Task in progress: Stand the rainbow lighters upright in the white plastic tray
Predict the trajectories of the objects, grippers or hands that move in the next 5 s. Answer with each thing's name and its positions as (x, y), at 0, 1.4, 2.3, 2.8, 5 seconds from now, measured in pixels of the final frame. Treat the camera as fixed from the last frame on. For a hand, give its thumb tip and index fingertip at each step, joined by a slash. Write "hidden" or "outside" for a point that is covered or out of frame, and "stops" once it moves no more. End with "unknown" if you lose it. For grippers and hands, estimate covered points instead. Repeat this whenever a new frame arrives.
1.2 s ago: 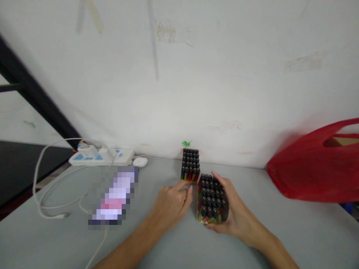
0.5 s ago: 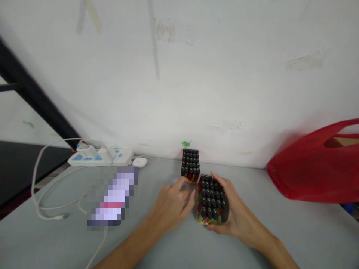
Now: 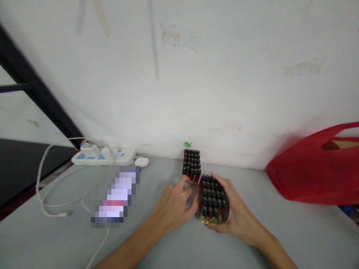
tray of rainbow lighters: (192, 165) (192, 167) (191, 171) (190, 176) (189, 188)
tray of rainbow lighters: (213, 200) (208, 169) (209, 174) (209, 179) (206, 169)
left hand: (195, 196)/(193, 197) (186, 183)/(180, 163) (178, 175)/(174, 162) (173, 165)/(175, 160) (190, 210)/(190, 166)
right hand: (209, 224)/(212, 176) (204, 183)/(218, 156) (207, 190)/(219, 161) (210, 198)/(220, 166) (204, 185)/(213, 160)

